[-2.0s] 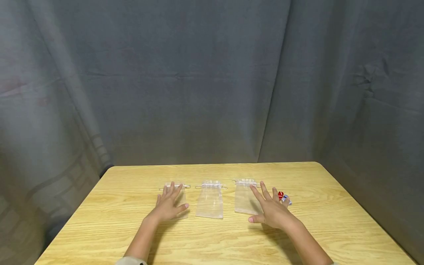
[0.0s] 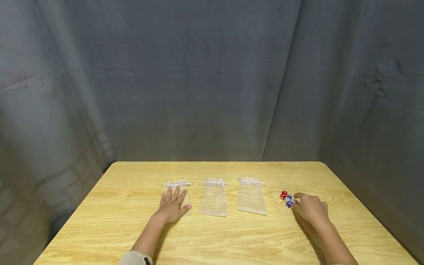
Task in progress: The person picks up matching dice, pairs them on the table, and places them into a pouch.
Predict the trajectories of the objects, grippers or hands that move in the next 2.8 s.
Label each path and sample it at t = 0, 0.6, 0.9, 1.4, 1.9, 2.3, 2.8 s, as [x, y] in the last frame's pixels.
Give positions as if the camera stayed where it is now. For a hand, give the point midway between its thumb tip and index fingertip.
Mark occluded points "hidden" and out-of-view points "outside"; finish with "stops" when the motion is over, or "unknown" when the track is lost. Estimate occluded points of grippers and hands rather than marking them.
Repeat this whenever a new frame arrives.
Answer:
white die with colored pips: [294, 201] [294, 200] [287, 196] [264, 202] [244, 212] [232, 218] [228, 227]
right hand: [299, 204] [299, 204] [290, 200] [268, 206] [247, 217] [234, 221] [229, 232]

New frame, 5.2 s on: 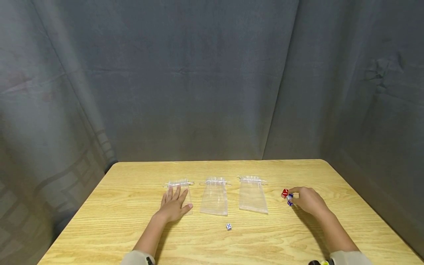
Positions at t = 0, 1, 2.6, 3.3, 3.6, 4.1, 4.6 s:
white die with colored pips: [290, 197] [289, 197] [267, 191] [257, 196] [250, 204] [244, 214] [239, 222]
right hand: [294, 199] [293, 201] [270, 194] [260, 199] [253, 206] [245, 218] [242, 228]

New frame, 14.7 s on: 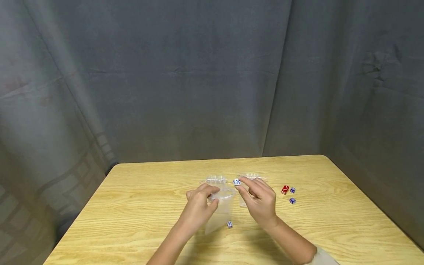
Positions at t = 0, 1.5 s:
white die with colored pips: [237, 182] [218, 216]

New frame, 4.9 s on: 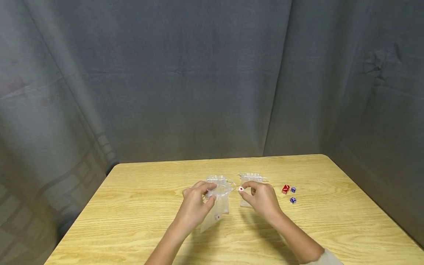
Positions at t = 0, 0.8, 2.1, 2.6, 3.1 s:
white die with colored pips: [241, 189] [243, 181] [217, 220] [222, 222] [223, 221]
right hand: [243, 192] [245, 185] [238, 184] [245, 182] [242, 189]

